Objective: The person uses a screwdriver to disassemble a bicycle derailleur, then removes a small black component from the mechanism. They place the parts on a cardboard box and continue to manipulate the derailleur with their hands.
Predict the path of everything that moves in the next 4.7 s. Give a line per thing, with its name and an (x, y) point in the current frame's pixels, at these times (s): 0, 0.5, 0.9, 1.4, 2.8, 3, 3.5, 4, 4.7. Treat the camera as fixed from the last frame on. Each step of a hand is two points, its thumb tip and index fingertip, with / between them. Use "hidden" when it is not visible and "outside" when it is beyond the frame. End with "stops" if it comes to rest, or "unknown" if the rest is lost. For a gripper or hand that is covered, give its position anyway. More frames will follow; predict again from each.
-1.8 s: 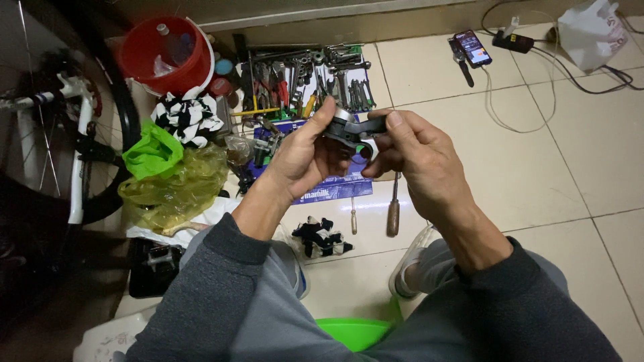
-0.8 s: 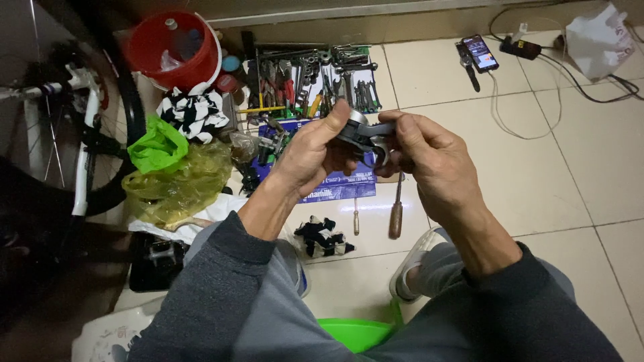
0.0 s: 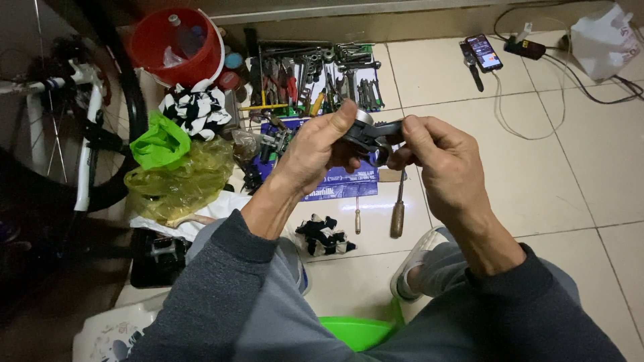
left hand: (350, 101)/(366, 134) (354, 102)/(366, 136) (354, 105)/(367, 137) (353, 105)/(364, 135) (351, 104)/(368, 130) (348, 105)/(369, 128) (348, 107)/(371, 128) (353, 118)/(376, 111) (353, 133)/(357, 87)
right hand: (407, 118)/(390, 130) (410, 119)/(396, 132) (414, 118)/(396, 131) (412, 121)/(395, 130) (413, 119)/(396, 124) (412, 121)/(396, 122) (422, 122)/(406, 120) (415, 124)/(408, 112) (378, 176)/(383, 153)

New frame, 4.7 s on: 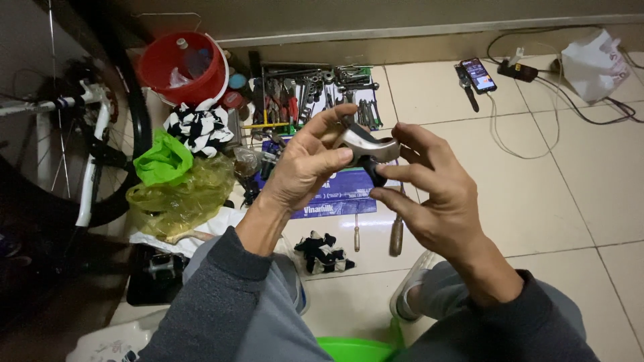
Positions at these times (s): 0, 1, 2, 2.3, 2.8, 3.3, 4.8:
black and silver bicycle gear shifter: (368, 149) (363, 153) (365, 163) (363, 163) (356, 165) (356, 162) (373, 166)
left hand: (350, 152)/(354, 109) (347, 141)/(355, 123) (357, 129)/(367, 156) (357, 125)/(366, 159) (352, 121)/(369, 159) (354, 122)/(351, 129) (360, 141)/(375, 155)
right hand: (373, 193)/(378, 171) (373, 191)/(365, 177) (386, 173)/(389, 153) (382, 176)/(387, 155) (374, 189)/(378, 159) (379, 183)/(381, 159) (406, 153)/(387, 163)

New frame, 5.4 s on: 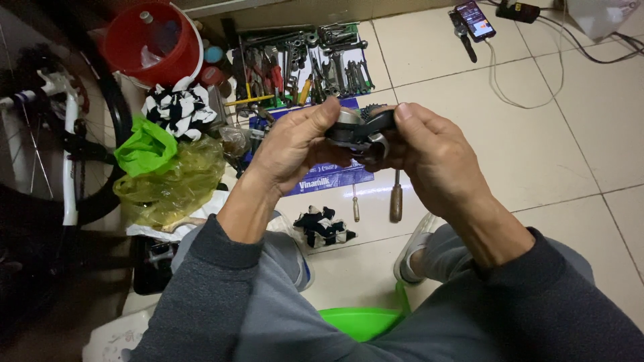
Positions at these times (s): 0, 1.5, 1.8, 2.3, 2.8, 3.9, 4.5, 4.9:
black and silver bicycle gear shifter: (357, 132) (357, 136) (360, 135) (340, 121) (337, 113) (335, 105) (339, 126) (346, 130)
left hand: (335, 105)/(355, 121) (346, 106)/(361, 130) (349, 109)/(368, 131) (326, 98)/(346, 121) (331, 87)/(340, 107) (322, 87)/(347, 100) (328, 116)/(347, 122) (336, 127)/(348, 128)
right hand: (399, 109)/(371, 120) (398, 114)/(383, 111) (399, 113)/(385, 112) (374, 85)/(360, 94) (372, 81)/(353, 87) (387, 133)/(384, 119) (380, 169)/(381, 169) (354, 129)/(360, 113)

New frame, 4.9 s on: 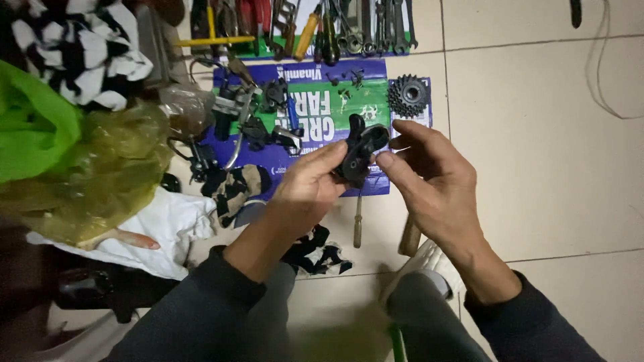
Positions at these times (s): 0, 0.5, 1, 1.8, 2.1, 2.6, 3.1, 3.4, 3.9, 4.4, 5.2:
left hand: (341, 141)/(365, 141) (359, 147)/(361, 133) (363, 158)/(359, 138) (345, 141)/(359, 143) (364, 172)/(360, 140) (359, 175)/(359, 141) (342, 161)/(352, 141) (339, 158)/(349, 140) (337, 156)/(350, 139) (335, 151)/(353, 142) (344, 154)/(350, 149)
right hand: (380, 159)/(396, 122) (374, 144)/(378, 147) (374, 146)/(376, 150) (364, 163)/(363, 138) (370, 161)/(376, 142) (370, 162)/(377, 145) (381, 166)/(379, 145) (386, 168)/(385, 153) (368, 176)/(373, 150) (371, 173)/(372, 152) (374, 160)/(391, 134)

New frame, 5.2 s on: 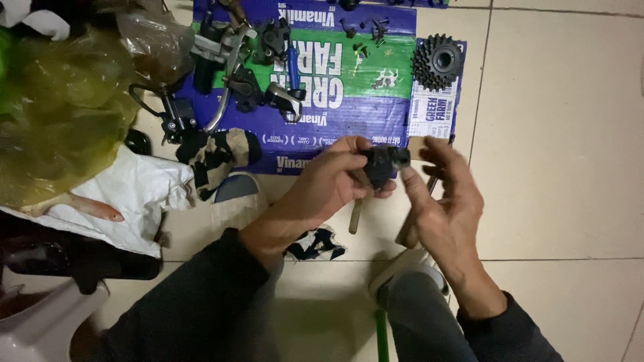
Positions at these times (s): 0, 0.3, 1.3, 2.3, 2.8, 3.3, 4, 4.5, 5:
black and silver bicycle gear shifter: (381, 164) (381, 155) (387, 151) (390, 152) (388, 149) (385, 149) (385, 152) (380, 152) (378, 149)
left hand: (365, 157)/(372, 147) (367, 163)/(367, 145) (379, 173)/(382, 130) (385, 174)/(389, 138) (382, 174)/(387, 136) (381, 172)/(385, 141) (389, 168)/(389, 150) (390, 167)/(382, 152) (388, 166)/(383, 156)
right hand: (402, 169)/(429, 138) (383, 183)/(366, 192) (402, 181)/(402, 184) (400, 185)/(408, 183) (411, 176)/(389, 184) (413, 169)/(391, 188) (395, 180)/(404, 176) (399, 181)/(398, 183) (402, 171)/(393, 181)

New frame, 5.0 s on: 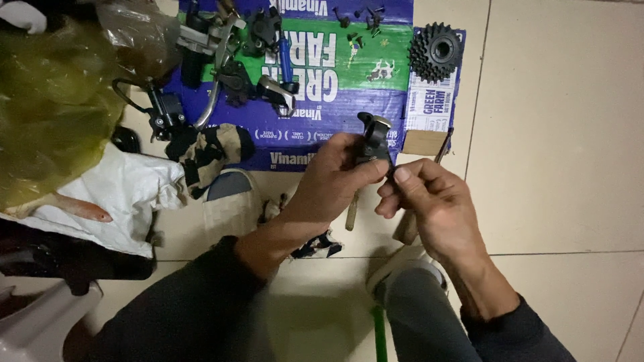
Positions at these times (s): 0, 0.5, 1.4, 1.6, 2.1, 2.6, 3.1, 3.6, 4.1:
black and silver bicycle gear shifter: (374, 144) (360, 132) (363, 141) stops
left hand: (385, 162)/(379, 150) (374, 143)/(369, 131) (377, 151)/(373, 135) (380, 157)/(375, 139) (381, 157)/(377, 142) (382, 157)/(376, 143) (379, 152)/(374, 139) (377, 156)/(375, 142) (383, 162)/(373, 139)
right hand: (399, 166)/(390, 177) (388, 178)/(405, 161) (398, 173)/(394, 178) (404, 167)/(385, 174) (395, 172)/(395, 170) (401, 168)/(389, 177) (403, 173)/(397, 179) (396, 181)/(401, 178) (402, 176)/(396, 184)

